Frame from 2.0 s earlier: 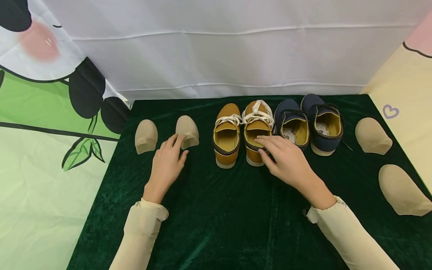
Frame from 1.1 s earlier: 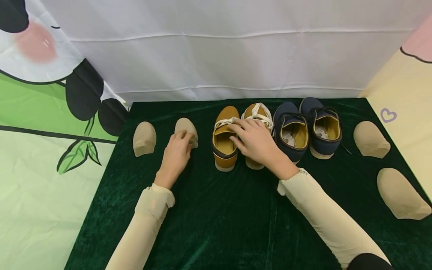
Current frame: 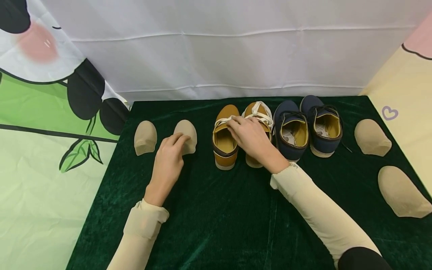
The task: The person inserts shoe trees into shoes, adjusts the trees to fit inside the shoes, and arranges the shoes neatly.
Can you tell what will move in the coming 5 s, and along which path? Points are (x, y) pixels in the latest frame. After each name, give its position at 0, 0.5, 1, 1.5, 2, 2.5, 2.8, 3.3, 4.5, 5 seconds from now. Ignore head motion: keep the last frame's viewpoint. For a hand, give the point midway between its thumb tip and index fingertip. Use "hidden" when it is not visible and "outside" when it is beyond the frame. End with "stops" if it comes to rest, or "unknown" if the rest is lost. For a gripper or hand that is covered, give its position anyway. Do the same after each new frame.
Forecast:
small beige shoe tree: (186, 136) (191, 140) (200, 143) (210, 146) (219, 150) (224, 148) (226, 146) (228, 145) (229, 142) (230, 140)
left hand: (181, 142) (179, 147) (186, 149) (196, 150) (204, 153) (209, 149) (211, 147) (216, 145) (219, 139) (221, 134)

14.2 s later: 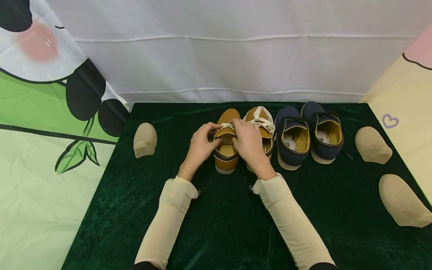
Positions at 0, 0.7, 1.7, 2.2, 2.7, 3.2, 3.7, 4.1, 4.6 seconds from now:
small beige shoe tree: (145, 140) (145, 140) (145, 138) (145, 138) (146, 139) (157, 135) (177, 127) (198, 128) (223, 134)
left hand: (216, 133) (176, 124) (149, 133) (145, 140) (143, 139) (150, 136) (170, 132) (192, 132) (217, 134)
right hand: (226, 129) (227, 132) (247, 133) (255, 134) (255, 133) (255, 132) (255, 132) stops

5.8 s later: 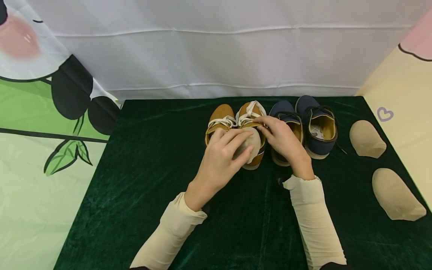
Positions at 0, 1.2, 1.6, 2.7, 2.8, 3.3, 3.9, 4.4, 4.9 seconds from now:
small beige shoe tree: (248, 145) (252, 143) (250, 142) (252, 139) stops
left hand: (247, 140) (251, 136) (242, 130) (243, 133) (244, 133) (245, 137) stops

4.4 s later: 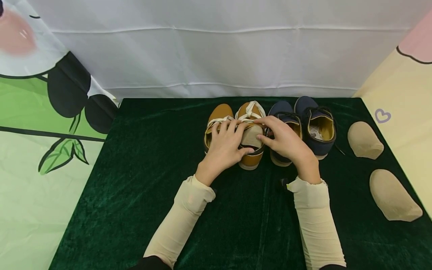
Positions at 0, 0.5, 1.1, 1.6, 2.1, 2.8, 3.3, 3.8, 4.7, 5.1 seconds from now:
left hand: (244, 137) (245, 138) (245, 139) (245, 137) (243, 130) (241, 129) (239, 128) (240, 128) (247, 126) (269, 125)
right hand: (249, 130) (249, 130) (247, 130) (248, 130) (250, 129) (250, 129) (251, 128) (251, 128) (275, 140) (292, 151)

